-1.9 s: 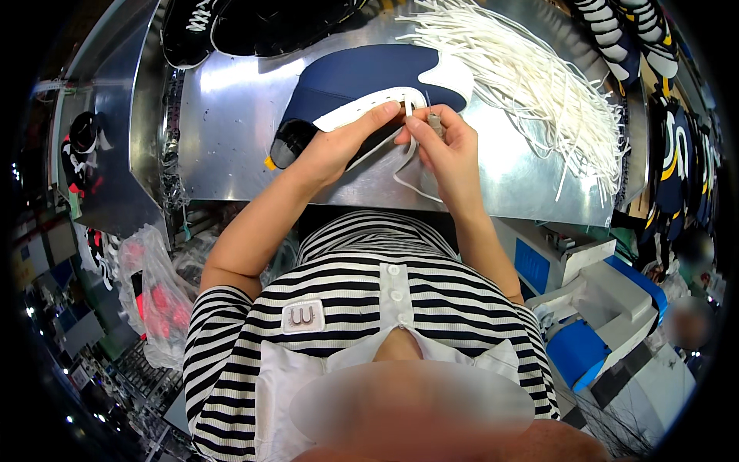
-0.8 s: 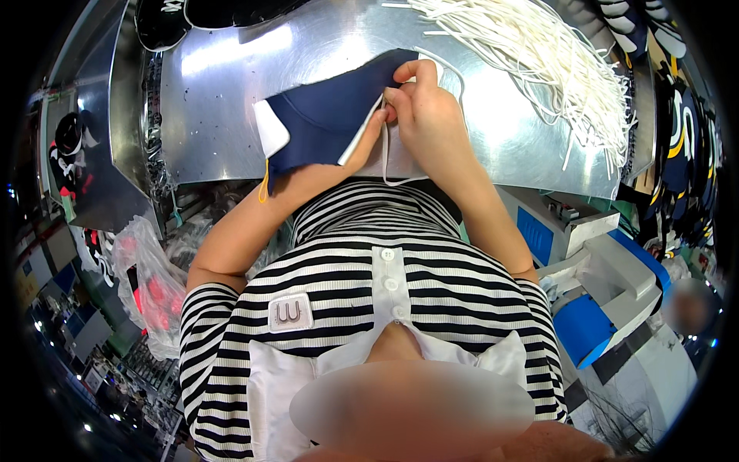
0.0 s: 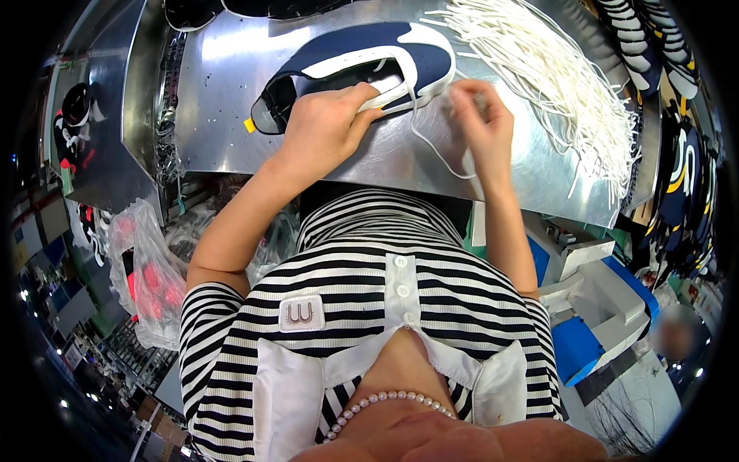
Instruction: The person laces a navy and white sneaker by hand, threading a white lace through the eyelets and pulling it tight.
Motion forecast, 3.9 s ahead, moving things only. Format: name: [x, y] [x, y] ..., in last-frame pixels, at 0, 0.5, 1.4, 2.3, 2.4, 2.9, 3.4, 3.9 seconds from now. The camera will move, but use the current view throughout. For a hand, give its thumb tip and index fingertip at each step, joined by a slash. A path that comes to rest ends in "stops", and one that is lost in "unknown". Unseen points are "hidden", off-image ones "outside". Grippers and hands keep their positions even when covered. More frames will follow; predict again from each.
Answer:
navy and white sneaker upper: [356, 75] [315, 20] [378, 84] [385, 93] [385, 92] [385, 98] [376, 85] [381, 88]
white shoelace: [425, 136] [398, 91] [427, 105] [437, 103] [439, 103] [428, 95] [402, 159] [397, 156]
small lacing awl: [471, 151] [448, 192] [446, 84] hidden hidden hidden [496, 95] [484, 98]
left hand: [383, 116]/[378, 97] [322, 23]/[312, 5] [417, 99]/[405, 86] [416, 96]/[400, 90] [413, 97]/[398, 89] [410, 120]/[422, 102] [391, 116]/[389, 115] [389, 96]/[390, 95]
right hand: [447, 90]/[451, 90] [432, 195]/[436, 188] [420, 81]/[424, 74] [435, 118]/[439, 115] [436, 117]/[440, 113] [417, 112]/[435, 99] [450, 99]/[477, 79] [451, 91]/[472, 84]

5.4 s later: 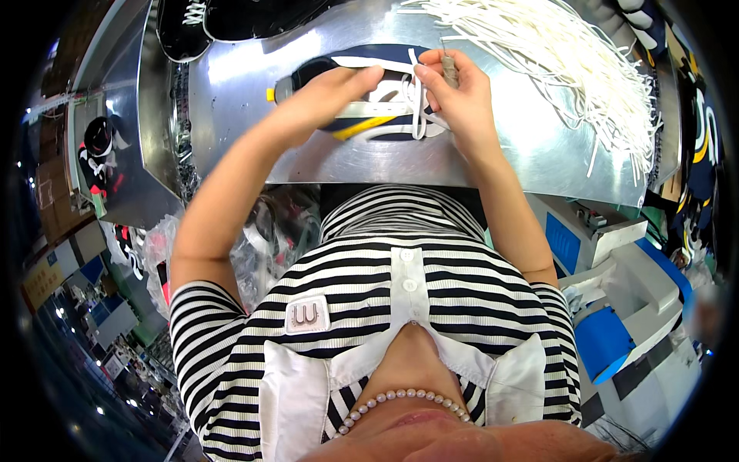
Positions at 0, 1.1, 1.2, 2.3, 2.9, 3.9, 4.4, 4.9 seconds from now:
navy and white sneaker upper: [375, 92] [369, 88] [374, 91] [382, 107] [388, 106] [374, 115] [372, 125] [364, 125]
white shoelace: [416, 98] [420, 126] [415, 120] [428, 114] [425, 122] [398, 141] [407, 130] [403, 135]
small lacing awl: [449, 69] hidden hidden hidden hidden [418, 120] [419, 97] [433, 123]
left hand: [379, 68]/[378, 85] [395, 96]/[401, 105] [389, 91]/[393, 109] [395, 138]/[388, 129] [399, 135]/[390, 118] [387, 156]/[385, 149] [388, 135]/[367, 82] [379, 117]/[363, 95]
right hand: [418, 68]/[422, 60] [407, 88]/[416, 86] [428, 82]/[430, 76] [449, 82]/[442, 75] [424, 145]/[434, 130] [398, 132]/[393, 120] [392, 100]/[388, 88] [404, 117]/[414, 106]

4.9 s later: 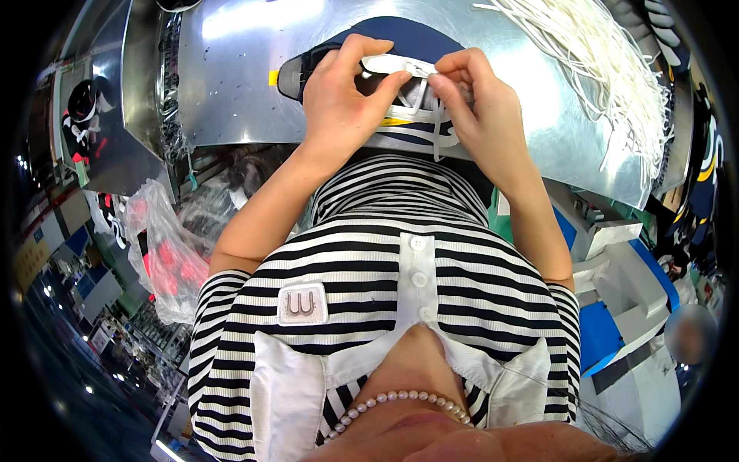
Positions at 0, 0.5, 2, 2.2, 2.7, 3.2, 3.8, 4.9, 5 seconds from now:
navy and white sneaker upper: [381, 83] [387, 68] [399, 55] [387, 17] [428, 6] [410, 39] [406, 40] [403, 43] [401, 44]
white shoelace: [427, 98] [424, 94] [434, 67] [436, 38] [495, 57] [459, 62] [454, 44] [440, 91] [439, 98]
small lacing awl: [462, 90] hidden [426, 138] [491, 110] [508, 115] [500, 72] [498, 67] [562, 101] [461, 74]
left hand: [398, 77]/[383, 50] [394, 78]/[397, 44] [408, 69]/[408, 51] [411, 47]/[411, 31] [426, 56]/[444, 38] [426, 58]/[423, 41] [435, 72]/[418, 48] [419, 92]/[418, 86] [424, 94]/[424, 90]
right hand: [431, 78]/[442, 69] [417, 58]/[438, 48] [413, 146]/[419, 135] [457, 99]/[458, 87] [504, 126]/[454, 139] [459, 67]/[458, 57] [471, 53]/[482, 46] [524, 93]/[530, 74] [470, 81]/[465, 57]

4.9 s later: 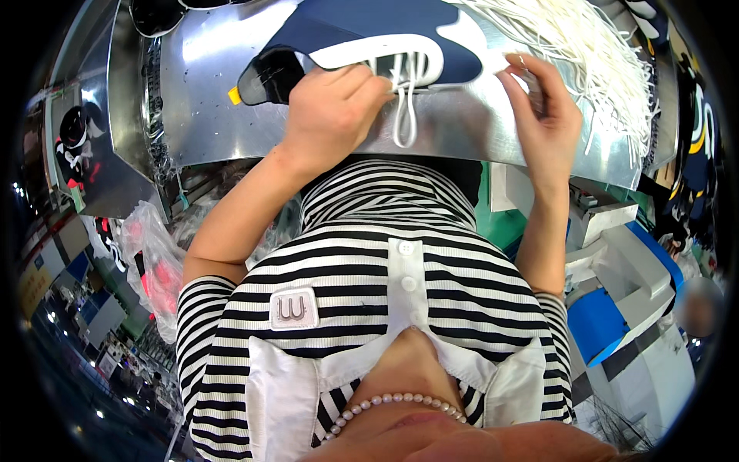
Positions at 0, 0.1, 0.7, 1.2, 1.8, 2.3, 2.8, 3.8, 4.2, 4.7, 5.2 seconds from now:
navy and white sneaker upper: [364, 49] [362, 49] [380, 66] [351, 74] [355, 75] [350, 79] [355, 75] [365, 58] [367, 56] [371, 58] [374, 51]
white shoelace: [404, 90] [403, 98] [417, 82] [391, 70] [389, 83] [375, 88] [386, 81] [386, 60] [393, 62] [399, 55] [400, 52]
small lacing awl: [529, 83] [421, 71] [416, 46] [413, 31] hidden hidden [442, 39] [408, 136] [423, 91] [433, 92] [446, 72]
left hand: [385, 95]/[382, 88] [390, 96]/[389, 91] [394, 109]/[393, 89] [375, 60]/[352, 30] [369, 72]/[354, 41] [361, 75]/[358, 40] [363, 78]/[362, 31] [355, 74]/[354, 37] [360, 87]/[355, 68] [382, 83]/[368, 65] [388, 101]/[390, 75]
right hand: [488, 81]/[493, 61] [431, 77]/[423, 53] outside [383, 42]/[381, 36] [400, 71]/[408, 63] [375, 61]/[393, 37] [415, 40]/[418, 28] [386, 140]/[383, 129] [390, 88]/[393, 88] [403, 82]/[415, 73] [392, 86]/[404, 90]

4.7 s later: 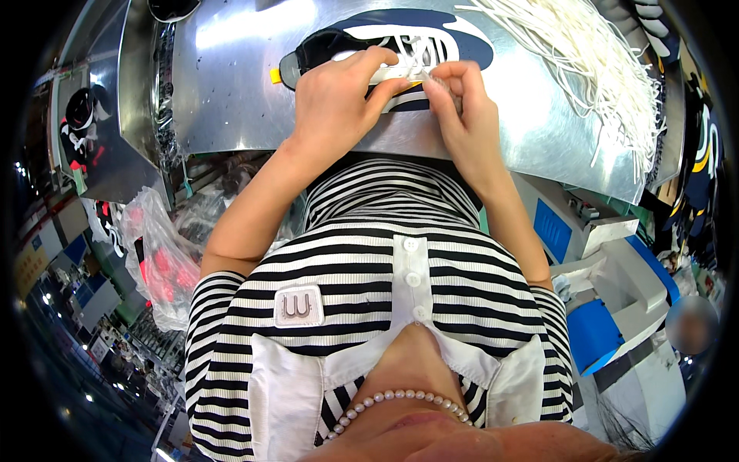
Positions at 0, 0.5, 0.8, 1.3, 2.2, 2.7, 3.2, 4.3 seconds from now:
navy and white sneaker upper: [390, 58] [394, 51] [394, 71] [392, 79] [177, 3] [170, 10] stops
white shoelace: [420, 58] [421, 55] [437, 69] [435, 82] outside outside stops
small lacing awl: [450, 97] [464, 78] [471, 67] [483, 50] [500, 26] [398, 33] [586, 252] [438, 63]
navy and white sneaker upper: outside outside outside outside outside outside [341, 52] [354, 51]
white shoelace: hidden hidden hidden hidden [483, 21] [348, 34] [512, 234] [407, 94]
left hand: [400, 83]/[387, 64] [405, 102]/[410, 77] [406, 107]/[412, 85] [335, 124]/[322, 96] outside outside [382, 65]/[381, 38] [388, 45]/[395, 49]
right hand: [422, 84]/[434, 77] [410, 88]/[420, 92] [472, 68]/[472, 64] [469, 48]/[464, 44] [492, 27]/[498, 24] [342, 79]/[332, 55] [539, 252]/[528, 243] [400, 64]/[429, 39]

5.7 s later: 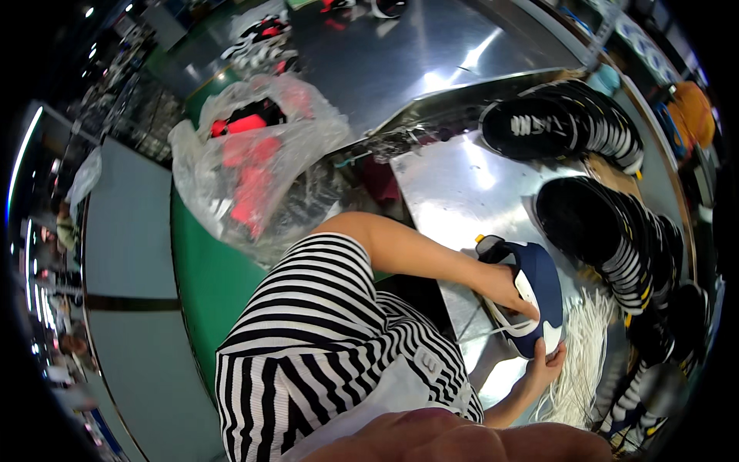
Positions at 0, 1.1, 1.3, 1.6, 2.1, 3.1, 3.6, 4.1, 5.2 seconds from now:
small lacing awl: hidden [516, 325] [464, 364] [505, 384] [557, 334] [550, 353] [547, 362] [537, 361] [537, 367]
navy and white sneaker upper: [529, 295] [527, 269] [555, 258] [510, 289] [506, 277] [498, 288] [514, 286] [501, 291] [513, 291]
white shoelace: [485, 333] [517, 310] [511, 311] [519, 356] [539, 327] [532, 328] [484, 349] [479, 345] [536, 372]
left hand: [529, 319]/[521, 314] [522, 301]/[529, 293] [553, 283]/[562, 272] [515, 316]/[522, 307] [520, 327]/[518, 313] [510, 325]/[521, 326] [510, 322]/[508, 316] [507, 306]/[512, 302] [531, 355]/[530, 355]
right hand: [535, 342]/[552, 334] [508, 312]/[504, 307] [455, 352]/[455, 351] [499, 369]/[501, 364] [555, 319]/[557, 315] [513, 327]/[525, 330] [531, 345]/[547, 346] [531, 343]/[540, 347] [543, 356]/[545, 363]

